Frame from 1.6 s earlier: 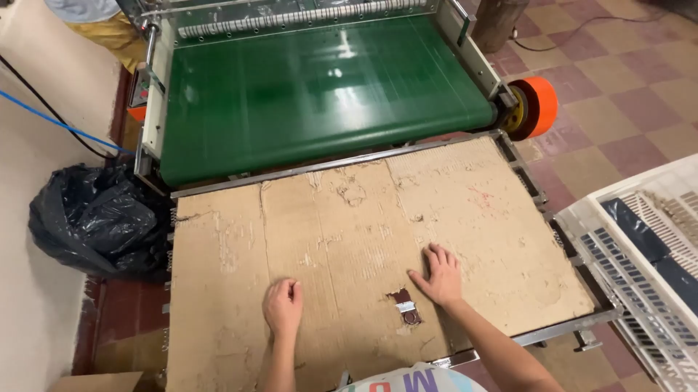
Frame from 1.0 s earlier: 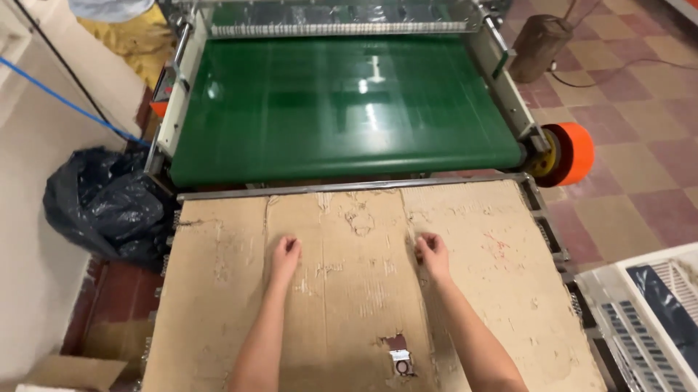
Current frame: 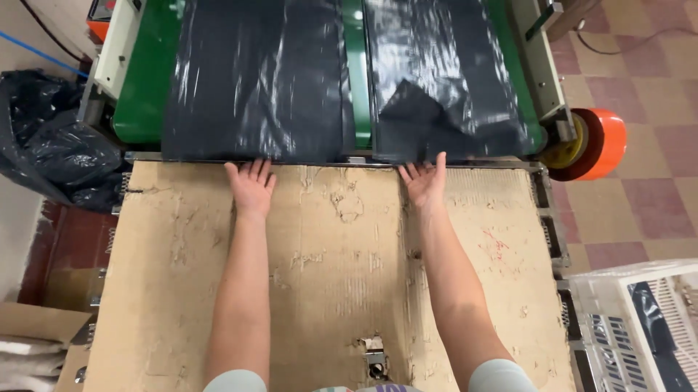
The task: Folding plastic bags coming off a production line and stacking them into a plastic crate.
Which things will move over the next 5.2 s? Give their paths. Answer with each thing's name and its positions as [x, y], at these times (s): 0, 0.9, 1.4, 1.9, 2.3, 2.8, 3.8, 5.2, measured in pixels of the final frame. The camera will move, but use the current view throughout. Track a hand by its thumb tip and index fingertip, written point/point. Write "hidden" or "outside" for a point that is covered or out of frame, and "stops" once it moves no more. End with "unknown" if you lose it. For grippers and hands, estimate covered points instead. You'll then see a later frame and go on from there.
black plastic bag bundle: [260, 76] [219, 376] [246, 280] [252, 262] [253, 259] [252, 260] [250, 289] [247, 368]
left hand: [224, 162]/[250, 156] outside [173, 353]/[147, 354] [162, 330]/[166, 331] [170, 353]/[166, 347] [177, 343]/[181, 341] [294, 311]/[273, 277] [269, 323]/[253, 301]
right hand: [446, 147]/[425, 157] outside [331, 290]/[345, 273] [342, 263]/[367, 237] [353, 326]/[368, 311] [360, 319]/[369, 320] [324, 225]/[330, 200] [250, 384]/[256, 340]

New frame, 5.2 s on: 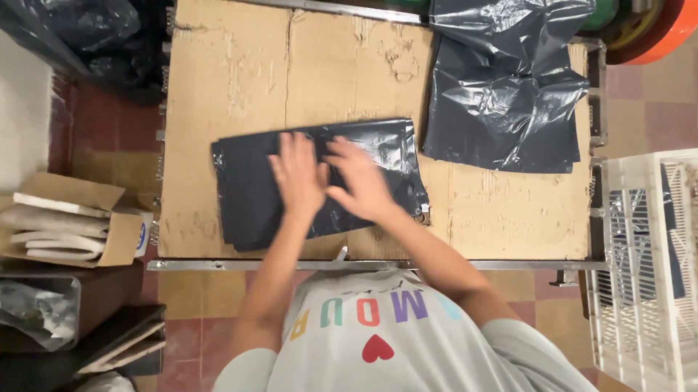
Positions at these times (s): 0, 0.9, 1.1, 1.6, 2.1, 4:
black plastic bag bundle: [318, 183] [317, 183] [338, 192] [312, 186] [324, 183] [324, 183]
black plastic bag bundle: [507, 76] [507, 76] [507, 76] [507, 76] [541, 39] [570, 212]
left hand: [323, 165]/[310, 141] [305, 265]/[302, 261] [294, 192]/[304, 205] [255, 180]/[241, 184] [444, 116]/[428, 111] [416, 187]/[406, 193]
right hand: [324, 191]/[325, 161] [318, 257]/[305, 230] [349, 245]/[355, 251] [457, 187]/[452, 187] [565, 105]/[594, 101] [696, 236]/outside

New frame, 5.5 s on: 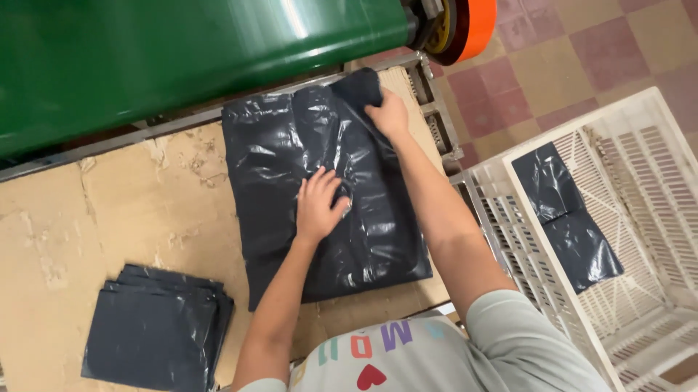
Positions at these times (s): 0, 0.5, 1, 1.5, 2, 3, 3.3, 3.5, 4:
black plastic bag bundle: [325, 191] [326, 256] [327, 260] [333, 255] [330, 258] [385, 258] [387, 253] [382, 250] [295, 293]
left hand: [345, 196]/[337, 178] [224, 201]/[256, 199] [253, 225]/[232, 213] [306, 254]/[281, 225] [304, 312]/[291, 272] [335, 244]/[322, 250] [342, 237]/[327, 238] [349, 234]/[332, 224] [201, 335]/[186, 327]
right hand: [364, 109]/[373, 96] [401, 263]/[399, 259] [406, 299]/[401, 261] [352, 254]/[372, 220] [354, 225]/[371, 193] [411, 288]/[415, 268] [417, 280]/[448, 244] [420, 273]/[453, 240] [347, 270]/[345, 257]

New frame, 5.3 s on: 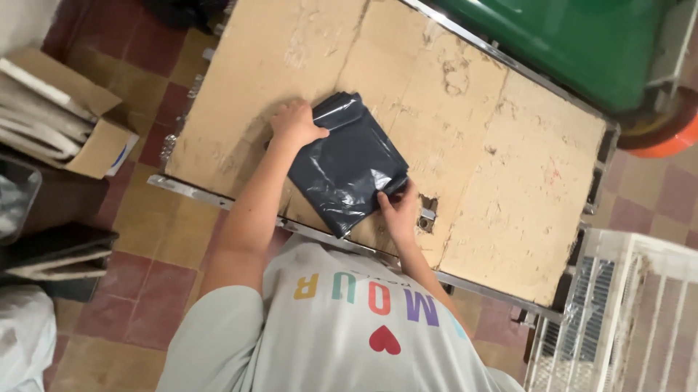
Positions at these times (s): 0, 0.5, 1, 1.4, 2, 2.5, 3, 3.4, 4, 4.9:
black plastic bag bundle: [340, 169] [425, 207] [589, 292] [647, 287] hidden hidden hidden hidden hidden hidden
black plastic bag bundle: [347, 163] [443, 204] [595, 294] [649, 285] [595, 266] [632, 275] stops
black plastic bag bundle: hidden hidden hidden hidden hidden hidden hidden outside outside [371, 97]
left hand: [325, 131]/[305, 112] [452, 198]/[464, 179] [570, 280]/[559, 276] [535, 259]/[527, 261] [495, 246]/[489, 244] [454, 131]/[450, 130] [416, 16]/[413, 25] outside [370, 46]/[360, 57] [359, 53]/[346, 11]
right hand: [381, 191]/[400, 177] [459, 227]/[465, 216] [622, 335]/[620, 332] [664, 318]/[652, 315] [591, 288]/[586, 293] [594, 213]/[592, 203] [538, 98]/[527, 96] [576, 66]/[538, 76] [467, 189]/[466, 187] [435, 120]/[436, 119]

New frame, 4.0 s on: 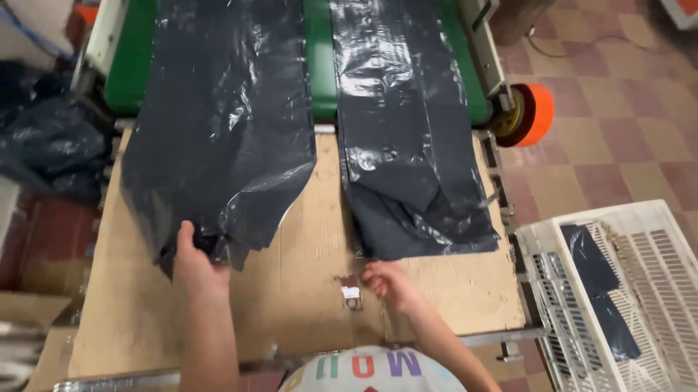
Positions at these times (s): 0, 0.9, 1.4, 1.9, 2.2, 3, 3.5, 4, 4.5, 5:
black plastic bag bundle: [224, 131] [229, 239] [233, 217] [223, 224] [224, 230] [229, 248] [223, 273] [224, 279] [224, 286] [254, 301]
left hand: [189, 213]/[196, 219] [156, 237]/[133, 212] [164, 304]/[161, 305] [156, 326]/[149, 329] [214, 273]/[197, 254] [170, 213]/[207, 212] [98, 297]/[130, 280] [137, 327]/[142, 313] [165, 367]/[154, 349] [238, 353]/[235, 348]
right hand: [376, 265]/[375, 263] [315, 221]/[320, 217] [323, 270]/[339, 253] [319, 284]/[333, 259] [314, 223]/[333, 199] [285, 205]/[289, 199] [313, 276]/[307, 261] [321, 285]/[311, 270] [320, 315]/[311, 308] [239, 384]/[240, 356]

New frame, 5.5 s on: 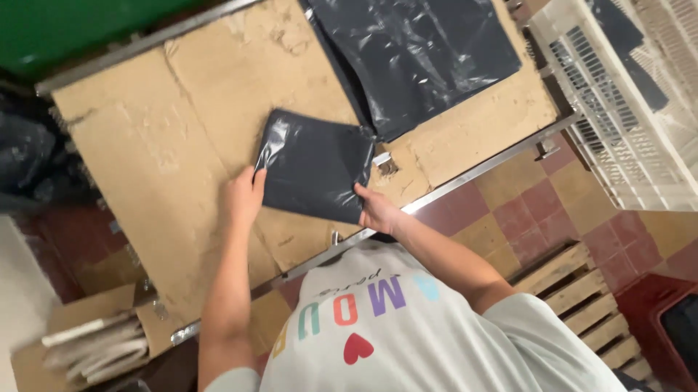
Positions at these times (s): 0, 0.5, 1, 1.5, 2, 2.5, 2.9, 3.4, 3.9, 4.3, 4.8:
black plastic bag bundle: [314, 166] [243, 184] stops
black plastic bag bundle: [412, 54] [393, 23] outside outside outside [494, 96] [396, 57] [389, 49] [384, 44] [384, 53] [391, 47]
left hand: [263, 169]/[253, 184] [321, 126]/[305, 106] [445, 69]/[427, 37] [445, 79]/[417, 45] [395, 110]/[396, 84] [448, 236]/[475, 216] [286, 43]/[311, 46] [336, 115]/[335, 112] [348, 156]/[346, 153] [347, 151]/[340, 158] [371, 146]/[354, 151]
right hand: [354, 181]/[342, 189] [474, 66]/[480, 58] [463, 13]/outside outside outside [634, 95]/[591, 112] outside [466, 26]/[472, 13] [500, 97]/[505, 91] stops

